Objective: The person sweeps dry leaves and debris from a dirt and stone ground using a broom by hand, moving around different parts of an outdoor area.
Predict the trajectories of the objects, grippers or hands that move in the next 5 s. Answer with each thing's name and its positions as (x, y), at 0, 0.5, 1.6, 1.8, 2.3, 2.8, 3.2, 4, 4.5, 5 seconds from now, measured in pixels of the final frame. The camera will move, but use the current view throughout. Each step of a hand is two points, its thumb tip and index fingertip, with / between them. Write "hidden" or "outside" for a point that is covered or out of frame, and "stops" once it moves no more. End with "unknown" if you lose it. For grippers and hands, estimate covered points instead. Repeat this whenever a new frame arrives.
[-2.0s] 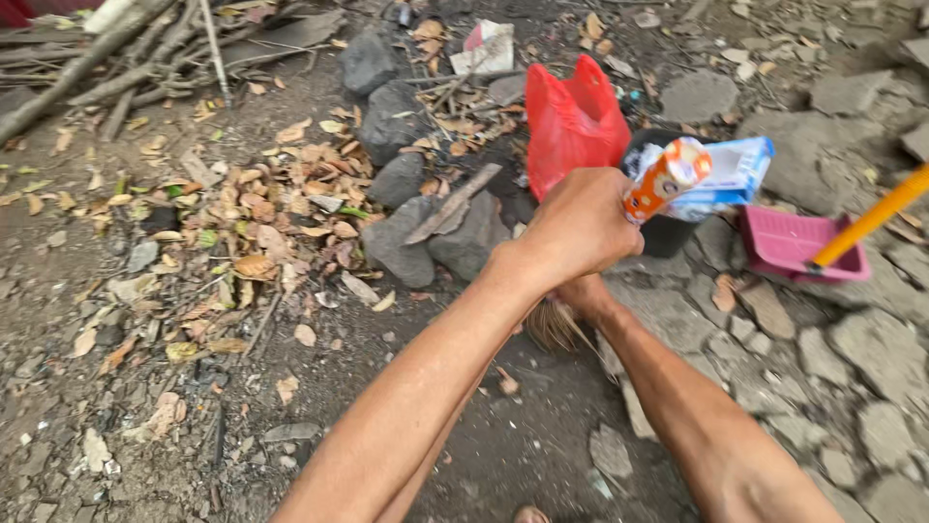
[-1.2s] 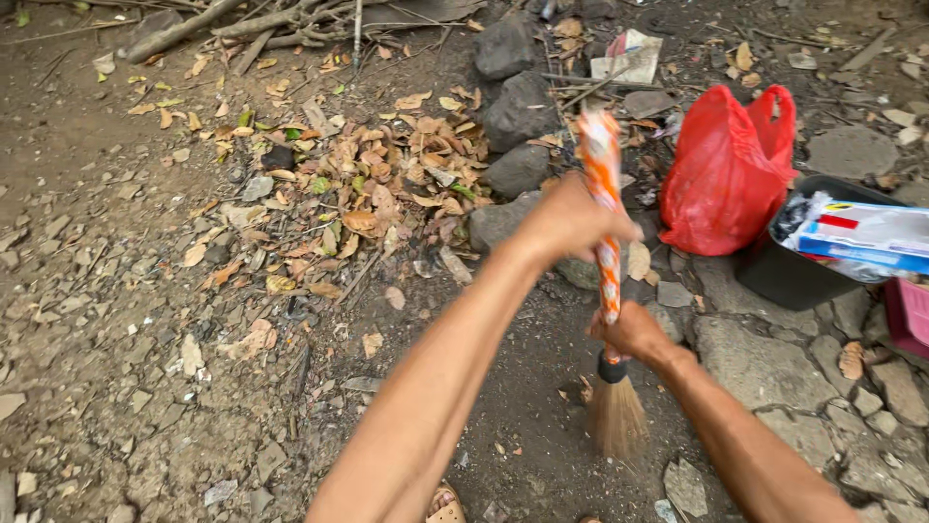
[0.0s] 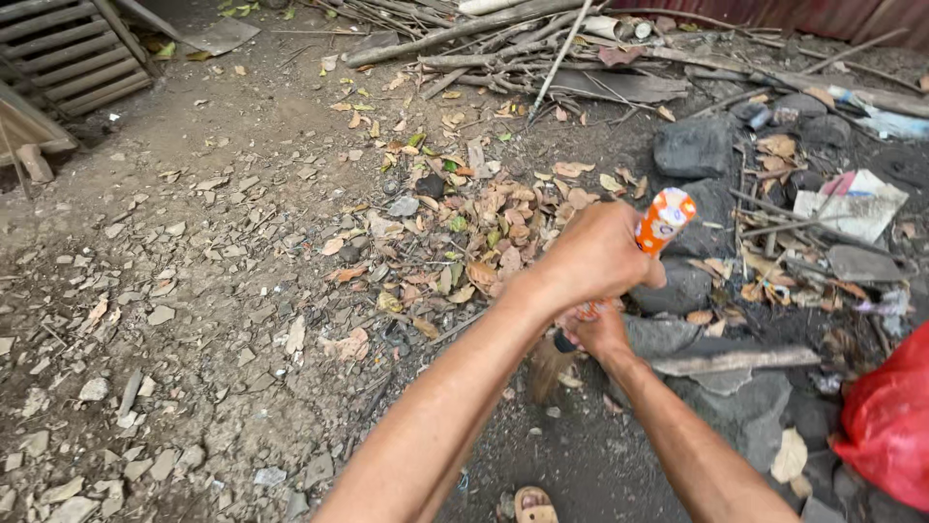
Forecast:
stick broom with orange floral handle: (598, 291) (370, 81) (66, 5) outside outside outside outside outside outside outside
left hand: (658, 283)/(645, 264) outside outside outside outside outside outside outside outside outside
right hand: (563, 317)/(567, 320) (379, 151)/(389, 152) (62, 34)/(64, 35) (77, 2)/(83, 8) outside outside outside outside outside outside

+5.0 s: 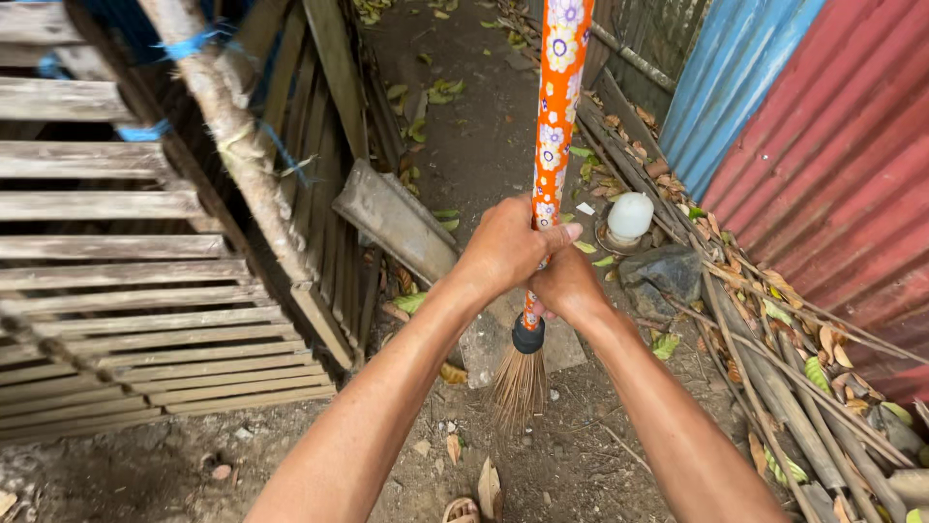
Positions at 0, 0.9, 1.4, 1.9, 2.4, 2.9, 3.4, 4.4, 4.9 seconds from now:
stick broom with orange floral handle: (544, 218) (540, 175) (508, 218) (480, 302) (465, 319) (466, 317) (469, 318) (467, 293) (405, 275)
flat gray cement sheet: (511, 341) (511, 341) (511, 341) (511, 341) (511, 341) (511, 341) (511, 341) (518, 317) (526, 287)
left hand: (575, 227)/(548, 231) (551, 154)/(543, 149) (527, 203)/(518, 200) (498, 283)/(495, 285) (500, 261)/(496, 255) (509, 266)/(505, 264) (511, 269)/(509, 267) (490, 264)/(486, 265) (425, 242)/(421, 243)
right hand: (527, 269)/(525, 254) (509, 194)/(514, 190) (506, 267)/(505, 259) (517, 308)/(513, 298) (508, 306)/(506, 299) (509, 309)/(505, 301) (527, 313)/(529, 302) (577, 323)/(579, 326) (512, 258)/(514, 250)

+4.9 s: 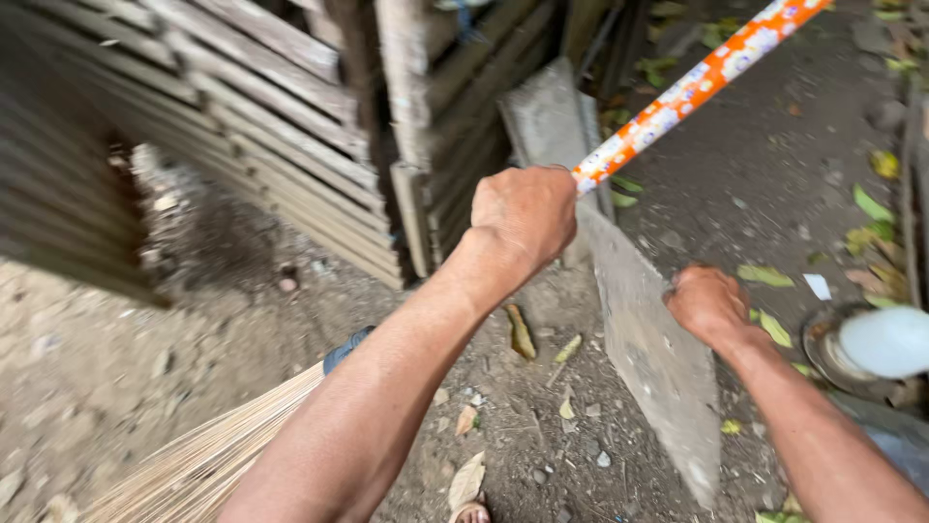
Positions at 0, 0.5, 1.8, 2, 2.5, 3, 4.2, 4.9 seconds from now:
stick broom with orange floral handle: (501, 232) (141, 216) outside outside outside (190, 51) outside outside
flat gray cement sheet: (656, 349) (387, 366) (68, 139) (56, 132) (24, 106) (24, 106) hidden hidden
left hand: (556, 206)/(551, 204) (152, 160)/(156, 157) outside outside outside (77, 29)/(89, 33) outside outside
right hand: (666, 295)/(678, 286) (443, 279)/(444, 275) (186, 149)/(199, 147) (192, 155)/(208, 124) (213, 152)/(225, 124) (256, 170)/(253, 143) (818, 300)/(824, 294) outside

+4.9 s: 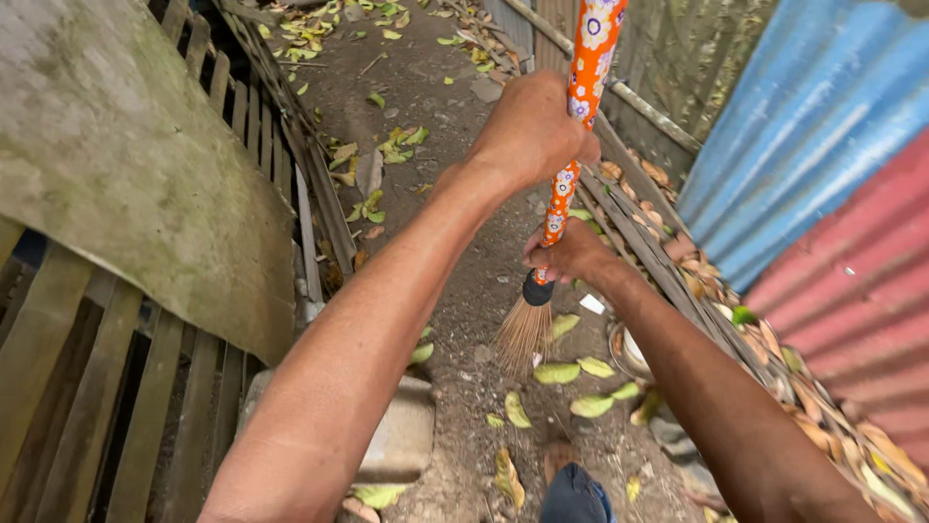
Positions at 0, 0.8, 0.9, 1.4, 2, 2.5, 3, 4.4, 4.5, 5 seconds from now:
stick broom with orange floral handle: (563, 189) (484, 39) (474, 29) outside outside outside outside outside outside outside
left hand: (589, 154)/(578, 137) outside outside outside outside outside outside outside outside outside
right hand: (527, 263)/(530, 257) (479, 108)/(477, 105) (471, 97)/(469, 96) (434, 34)/(434, 31) outside outside outside outside outside outside

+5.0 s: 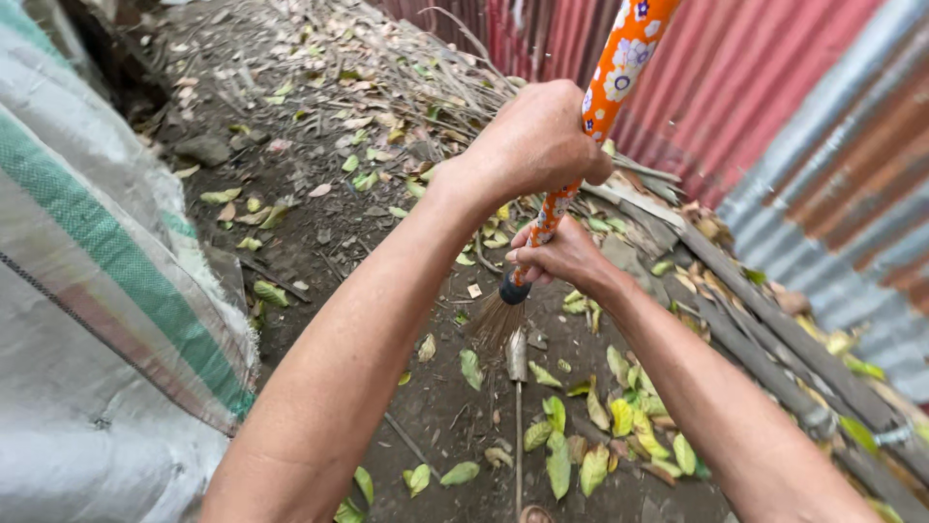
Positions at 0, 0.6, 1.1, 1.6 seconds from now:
stick broom with orange floral handle: (562, 196) (417, 75) outside outside
left hand: (595, 166)/(579, 157) (426, 32)/(411, 31) outside outside
right hand: (513, 255)/(519, 247) (401, 147)/(404, 144) (342, 60)/(344, 57) (276, 24)/(278, 20)

